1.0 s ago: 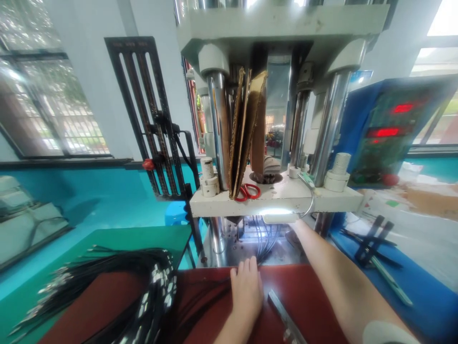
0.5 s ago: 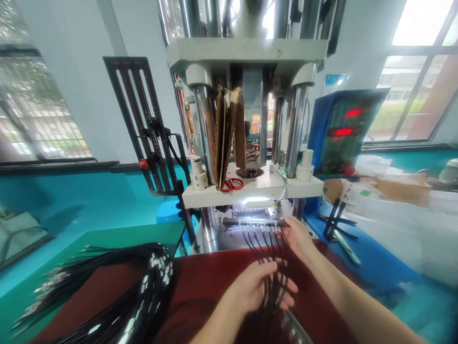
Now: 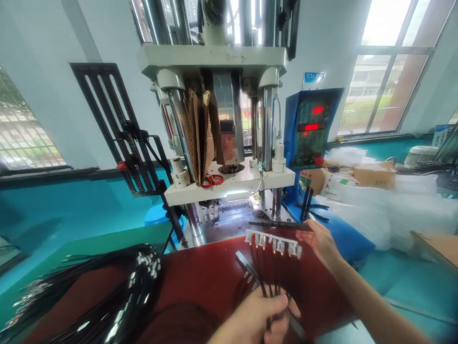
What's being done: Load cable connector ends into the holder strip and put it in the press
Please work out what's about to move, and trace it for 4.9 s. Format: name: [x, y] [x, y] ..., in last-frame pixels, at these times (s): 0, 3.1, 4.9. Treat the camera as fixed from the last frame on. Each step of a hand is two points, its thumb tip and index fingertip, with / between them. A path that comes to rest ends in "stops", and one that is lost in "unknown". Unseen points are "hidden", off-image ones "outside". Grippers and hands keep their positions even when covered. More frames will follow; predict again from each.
metal holder strip: [263, 287] [268, 272] hidden
bunch of black cables with molded ends: [273, 279] outside hidden
bunch of black cables with metal connectors: hidden [257, 332] [246, 235]
left hand: [290, 300]/[297, 320] outside [238, 221]/[238, 220]

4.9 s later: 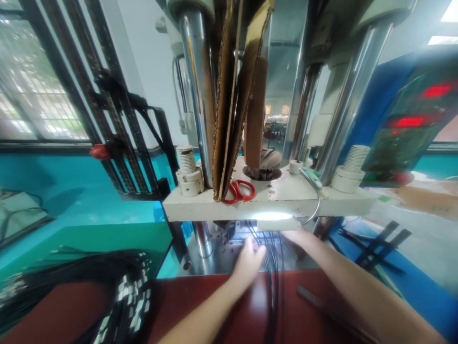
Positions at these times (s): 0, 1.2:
left hand: [263, 248]/[261, 242] [248, 240]/[256, 234]

